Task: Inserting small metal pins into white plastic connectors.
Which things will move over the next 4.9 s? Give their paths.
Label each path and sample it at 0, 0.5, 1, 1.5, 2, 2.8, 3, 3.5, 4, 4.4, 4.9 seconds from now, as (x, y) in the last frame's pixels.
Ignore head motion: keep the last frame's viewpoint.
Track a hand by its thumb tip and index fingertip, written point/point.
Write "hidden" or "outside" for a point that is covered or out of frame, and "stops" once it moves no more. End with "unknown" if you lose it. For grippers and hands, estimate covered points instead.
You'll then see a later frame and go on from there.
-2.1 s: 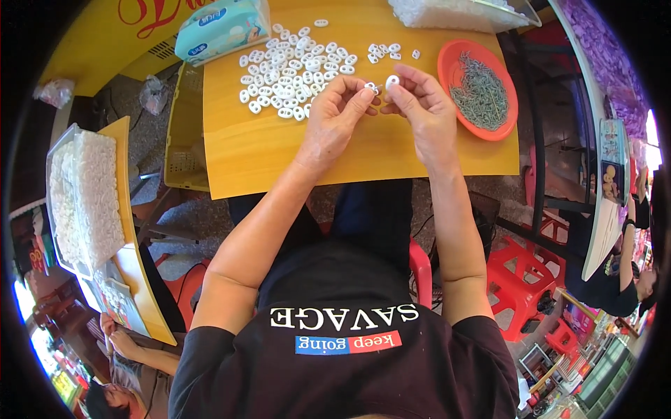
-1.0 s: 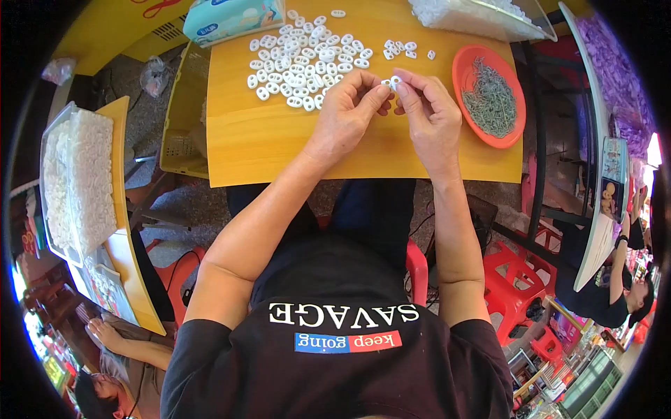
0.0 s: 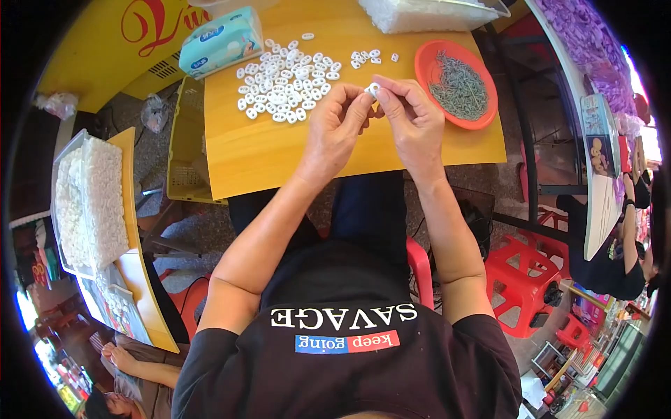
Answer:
small white plastic connector with metal pin: (371, 91) (365, 105) hidden hidden hidden hidden hidden hidden hidden hidden hidden
white oval two-hole plastic shell: (374, 89) (367, 103) (310, 132) (192, 118) hidden hidden hidden hidden hidden hidden hidden
small white plastic connector: (376, 61) (376, 61) (376, 61) (377, 60) (374, 76) (370, 103) (377, 108) (379, 115) stops
left hand: (371, 98)/(373, 103) (353, 110)/(363, 105) (311, 140)/(337, 129) (201, 119)/(194, 105) (222, 120)/(212, 101) (366, 106)/(371, 103) (372, 108)/(374, 108) (374, 116)/(374, 114) unknown
right hand: (381, 93)/(376, 80) (379, 105)/(374, 77) (331, 138)/(336, 86) (382, 62)/(383, 58) (378, 63)/(387, 59) (381, 107)/(382, 104) (425, 90)/(425, 86) (448, 73)/(450, 68) (437, 68)/(440, 66) (448, 69)/(451, 67) (437, 81)/(442, 80)

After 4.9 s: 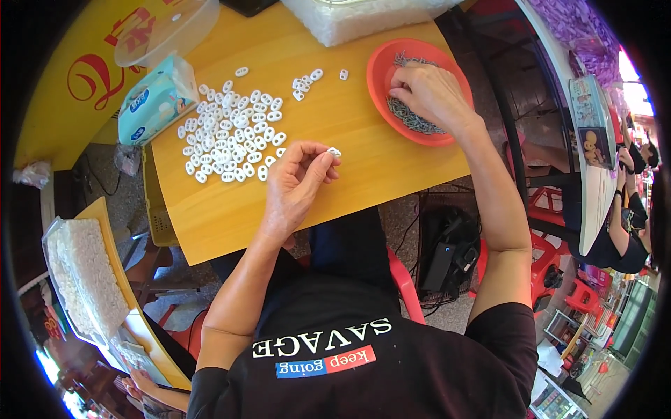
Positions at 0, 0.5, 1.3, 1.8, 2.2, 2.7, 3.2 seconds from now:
small white plastic connector: (334, 152) (334, 151) (327, 142) stops
left hand: (328, 157)/(329, 151) (327, 154)/(330, 151) (320, 143)/(323, 143) stops
right hand: (398, 91)/(404, 87) (394, 87)/(400, 83) (341, 130)/(334, 131) (333, 132)/(334, 134) stops

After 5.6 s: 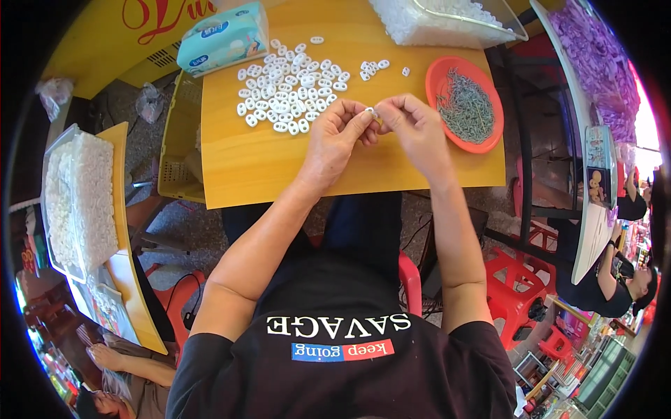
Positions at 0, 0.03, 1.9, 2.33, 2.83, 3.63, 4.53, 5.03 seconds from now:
small white plastic connector: (370, 111) (370, 110) (372, 113) (372, 113) (374, 113) (386, 126) hidden hidden
white oval two-hole plastic shell: (383, 64) (383, 64) (391, 103) (386, 105) (381, 110) (391, 124) (274, 156) hidden
left hand: (370, 113)/(371, 115) (369, 112)/(371, 115) (371, 114)/(371, 116) (371, 114)/(371, 115) (372, 115)/(373, 116) (379, 130)/(385, 116) (270, 154)/(285, 141) (182, 139)/(173, 124)
right hand: (385, 103)/(384, 103) (388, 99)/(385, 98) (397, 109)/(394, 96) (395, 109)/(392, 98) (388, 116)/(388, 104) (402, 128)/(401, 100) (305, 160)/(307, 118) (380, 86)/(379, 80)

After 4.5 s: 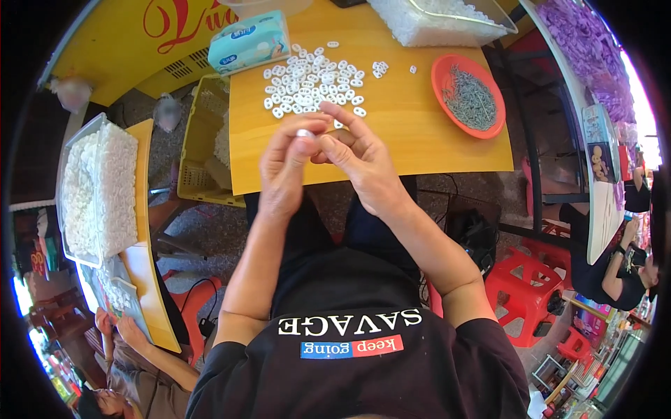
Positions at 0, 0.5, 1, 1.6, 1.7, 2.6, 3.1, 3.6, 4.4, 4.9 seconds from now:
small white plastic connector: (377, 74) (377, 74) (387, 85) (393, 109) (394, 112) (405, 116) (405, 118) (404, 116) stops
small metal pin: hidden hidden hidden hidden hidden hidden hidden (455, 70) (466, 81) (418, 104)
left hand: (299, 135)/(313, 125) (210, 131)/(201, 118) (343, 127)/(351, 117) (386, 114)/(382, 109) (385, 116)/(382, 112) (398, 121)/(397, 119) (397, 124)/(396, 121) (396, 123)/(396, 121) (396, 120)/(395, 118) (396, 117)/(394, 116)
right hand: (332, 139)/(330, 106) (391, 83)/(390, 78) (391, 86)/(396, 89) (399, 112)/(390, 113) (398, 116)/(391, 116) (469, 87)/(470, 84) (454, 75)/(458, 74) (457, 73)/(460, 73) (472, 82)/(471, 69) (427, 102)/(422, 97)

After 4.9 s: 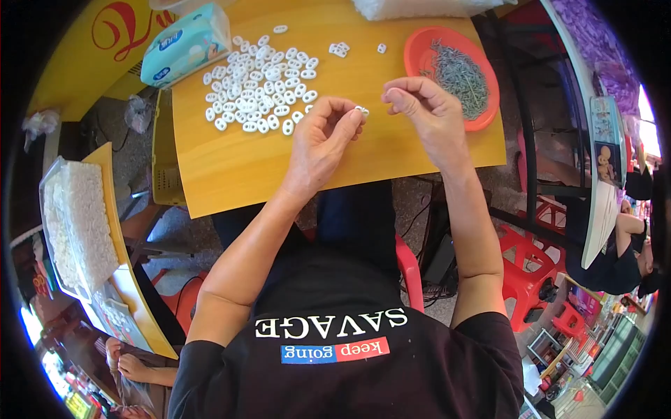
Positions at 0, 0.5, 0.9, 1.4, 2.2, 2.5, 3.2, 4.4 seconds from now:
small white plastic connector: (362, 110) (367, 112) (368, 113) (367, 113) (358, 109) (356, 105) (354, 105) (314, 124)
small metal pin: (384, 95) (372, 109) (373, 113) (372, 113) hidden hidden hidden (322, 121)
left hand: (357, 113)/(356, 111) (362, 115)/(361, 115) (363, 115)/(362, 116) (364, 116)/(360, 117) (358, 114)/(357, 116) (355, 109)/(357, 110) (352, 107)/(355, 110) (309, 130)/(316, 130)
right hand: (395, 92)/(389, 86) (375, 102)/(372, 104) (375, 103)/(371, 104) (374, 102)/(373, 103) (363, 106)/(363, 106) (365, 100)/(365, 103) (362, 105)/(367, 106) (339, 90)/(336, 81)

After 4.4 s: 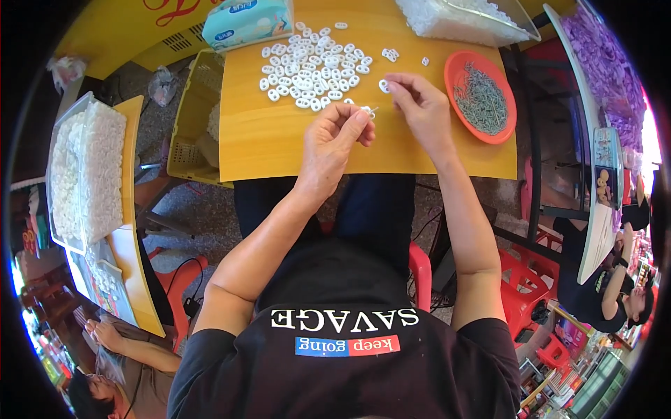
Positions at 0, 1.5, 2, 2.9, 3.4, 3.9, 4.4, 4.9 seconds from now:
small white plastic connector: (367, 110) (395, 110) (392, 110) hidden hidden hidden hidden hidden
white oval two-hole plastic shell: (385, 86) (408, 102) (398, 105) (356, 127) (315, 137) hidden hidden hidden
small white plastic connector: (425, 61) (425, 61) (425, 61) (425, 61) (425, 61) (422, 61) (396, 66) (401, 101)
left hand: (363, 114)/(366, 117) (393, 116)/(391, 113) (391, 112)/(387, 115) (366, 133)/(378, 123) (318, 141)/(331, 127) (197, 108)/(180, 95) (328, 105)/(331, 92) (393, 103)/(393, 100)
right hand: (388, 88)/(386, 81) (421, 99)/(420, 102) (409, 105)/(411, 99) (374, 127)/(375, 99) (332, 135)/(326, 100) (429, 57)/(429, 56) (406, 69)/(403, 65) (405, 111)/(403, 104)

